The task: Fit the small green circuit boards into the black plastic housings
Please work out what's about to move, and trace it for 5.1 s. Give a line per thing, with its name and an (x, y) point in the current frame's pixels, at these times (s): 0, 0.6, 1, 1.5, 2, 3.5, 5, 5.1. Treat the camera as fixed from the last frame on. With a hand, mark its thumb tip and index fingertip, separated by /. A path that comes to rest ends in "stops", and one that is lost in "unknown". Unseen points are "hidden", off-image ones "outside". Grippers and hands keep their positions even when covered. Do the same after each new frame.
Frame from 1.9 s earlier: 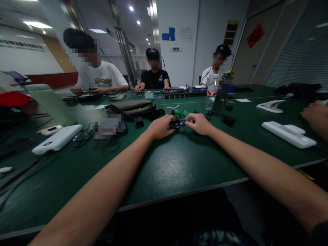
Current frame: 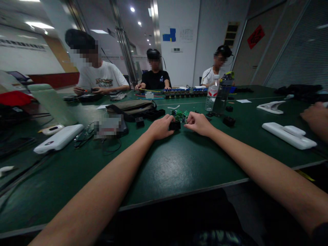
right hand: (185, 126)/(189, 123) (185, 129)/(189, 126) (188, 128)/(186, 127) (188, 129)/(184, 128) stops

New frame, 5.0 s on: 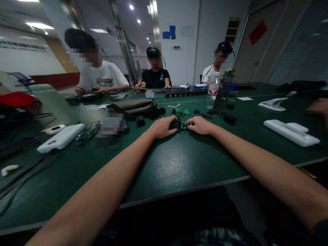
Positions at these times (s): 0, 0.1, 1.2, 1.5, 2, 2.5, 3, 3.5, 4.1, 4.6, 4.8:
right hand: (188, 127)/(184, 128) (188, 127)/(184, 128) (188, 128)/(184, 127) (188, 127)/(184, 127) (188, 127)/(184, 127) (188, 127)/(184, 127) (188, 123)/(187, 127) (187, 122)/(187, 125) (183, 121)/(185, 124) (183, 125)/(183, 125) (183, 122)/(183, 122)

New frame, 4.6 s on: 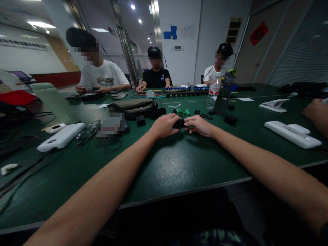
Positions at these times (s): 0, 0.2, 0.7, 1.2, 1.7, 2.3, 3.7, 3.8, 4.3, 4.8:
flat black plastic lid: hidden hidden (190, 122) (188, 126) (184, 124) (180, 118) (180, 122) (179, 123) stops
left hand: (177, 130)/(180, 122) (178, 128)/(180, 121) (178, 126)/(177, 122) (177, 130)/(175, 123) (176, 130)/(174, 121) (176, 130)/(174, 119) (180, 129)/(179, 121) (180, 130)/(179, 121) (179, 129)/(179, 123) (179, 128)/(179, 125)
right hand: (184, 126)/(183, 125) (184, 122)/(184, 123) (187, 125)/(184, 122) (188, 129)/(183, 127) (187, 125)/(180, 123) (181, 119)/(181, 115) (181, 118)/(181, 119) (180, 118)/(180, 120) (181, 121)/(179, 123) (182, 124)/(180, 125)

